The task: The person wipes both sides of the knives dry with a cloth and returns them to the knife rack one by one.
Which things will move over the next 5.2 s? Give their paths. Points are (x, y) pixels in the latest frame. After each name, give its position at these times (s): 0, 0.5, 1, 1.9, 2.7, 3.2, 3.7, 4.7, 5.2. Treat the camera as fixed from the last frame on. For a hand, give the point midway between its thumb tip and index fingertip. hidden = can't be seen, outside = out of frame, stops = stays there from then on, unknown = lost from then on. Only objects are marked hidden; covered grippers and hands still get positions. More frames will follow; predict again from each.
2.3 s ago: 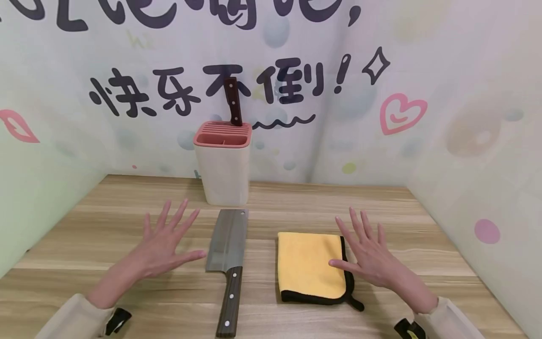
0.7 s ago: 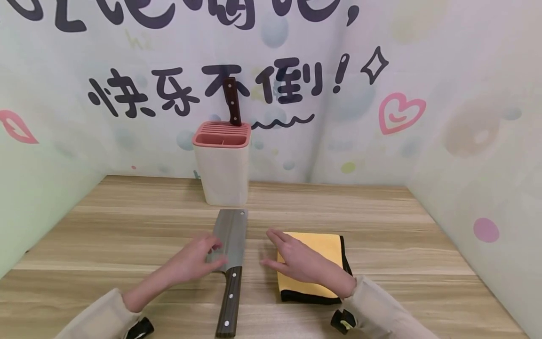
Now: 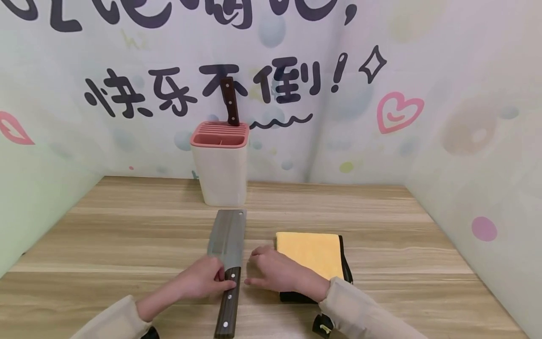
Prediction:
steel cleaver with dark handle: (229, 256) (229, 256) (228, 256) (226, 255) (227, 255) (233, 254) (242, 245) (261, 228) (266, 227)
left hand: (228, 284) (231, 288) (233, 286) (230, 284) (241, 283) (247, 289) (249, 278) (268, 258) (270, 253)
right hand: (248, 271) (242, 281) (239, 286) (235, 274) (236, 273) (240, 274) (245, 263) (262, 240) (267, 236)

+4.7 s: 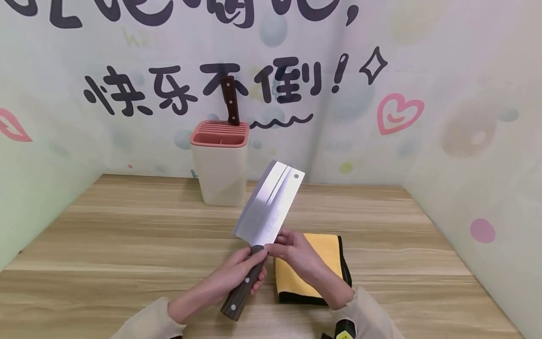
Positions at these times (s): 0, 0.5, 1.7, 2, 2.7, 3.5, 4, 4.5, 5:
steel cleaver with dark handle: (262, 228) (266, 226) (258, 227) (256, 226) hidden hidden hidden (251, 226) (254, 228)
yellow cloth with black trim: (310, 267) (310, 267) (310, 267) (310, 267) (310, 261) (306, 251) (302, 247) (309, 218) (309, 225)
left hand: (268, 258) (270, 253) (259, 253) (256, 252) unknown
right hand: (262, 239) (267, 236) (264, 246) (279, 262) (301, 272) (301, 253) (303, 250) (313, 223) (290, 216)

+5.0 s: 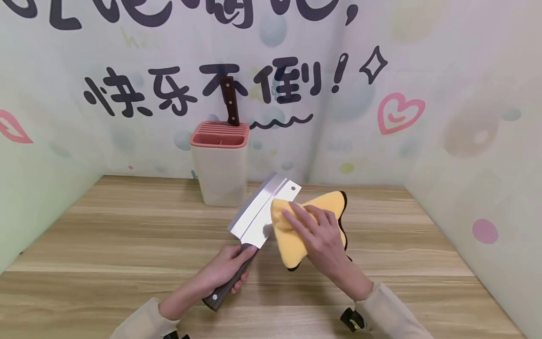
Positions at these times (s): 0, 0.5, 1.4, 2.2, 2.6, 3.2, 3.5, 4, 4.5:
steel cleaver with dark handle: (253, 229) (247, 232) (246, 233) (252, 234) (253, 234) (253, 235) (254, 235) (250, 236) (241, 238)
yellow cloth with black trim: (308, 226) (294, 238) (294, 236) (309, 224) (315, 220) (317, 218) (313, 219) (299, 228) (288, 236)
right hand: (290, 216) (267, 238) (273, 237) (289, 219) (298, 213) (298, 212) (293, 216) (277, 229) (267, 242)

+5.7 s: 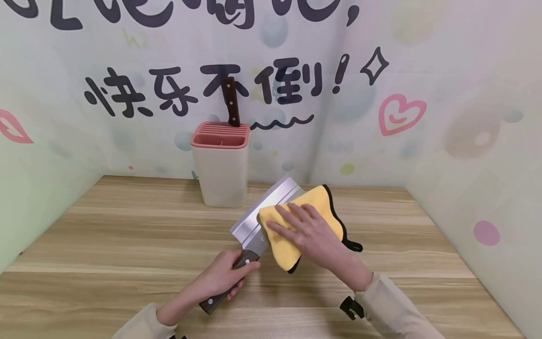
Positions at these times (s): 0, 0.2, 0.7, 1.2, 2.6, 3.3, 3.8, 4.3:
steel cleaver with dark handle: (252, 237) (253, 237) (253, 237) (253, 238) (247, 241) (244, 255) (243, 243) (251, 240)
yellow cloth with black trim: (302, 225) (308, 221) (318, 216) (326, 214) (295, 232) (285, 238) (288, 233) (301, 223)
right hand: (279, 226) (286, 219) (300, 210) (308, 207) (272, 235) (261, 247) (265, 239) (279, 223)

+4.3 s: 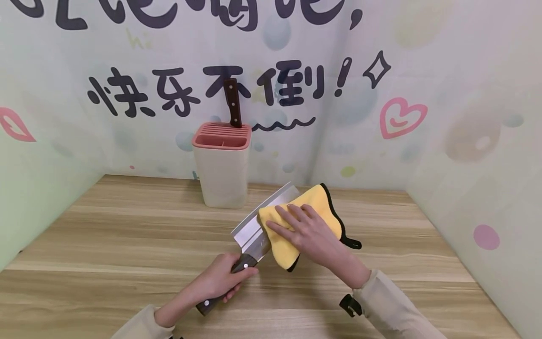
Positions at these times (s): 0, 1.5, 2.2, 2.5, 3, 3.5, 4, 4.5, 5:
steel cleaver with dark handle: (252, 241) (250, 242) (253, 241) (251, 241) (241, 245) (242, 261) (247, 244) (253, 240) (254, 240)
yellow cloth with black trim: (302, 225) (324, 217) (309, 222) (299, 227) (286, 236) (282, 239) (290, 232) (308, 221) (320, 214)
right hand: (280, 225) (305, 209) (288, 219) (277, 228) (262, 241) (258, 246) (268, 234) (287, 215) (302, 207)

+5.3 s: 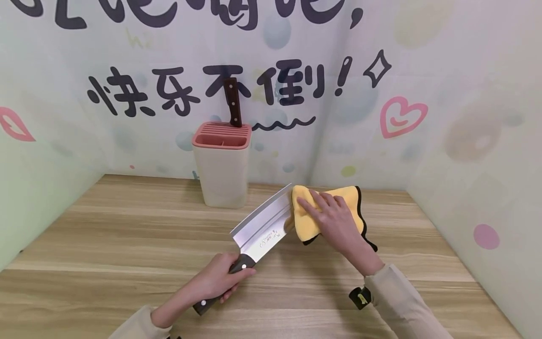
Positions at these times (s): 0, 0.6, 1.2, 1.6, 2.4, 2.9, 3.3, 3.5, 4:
steel cleaver with dark handle: (254, 240) (257, 241) (255, 242) (248, 245) (244, 263) (245, 251) (252, 244) (255, 243) (257, 242)
yellow cloth with black trim: (327, 213) (324, 214) (307, 222) (292, 233) (281, 239) (284, 236) (296, 225) (303, 221) (314, 214)
right hand: (308, 205) (305, 206) (284, 217) (269, 233) (258, 244) (261, 238) (274, 223) (281, 216) (295, 207)

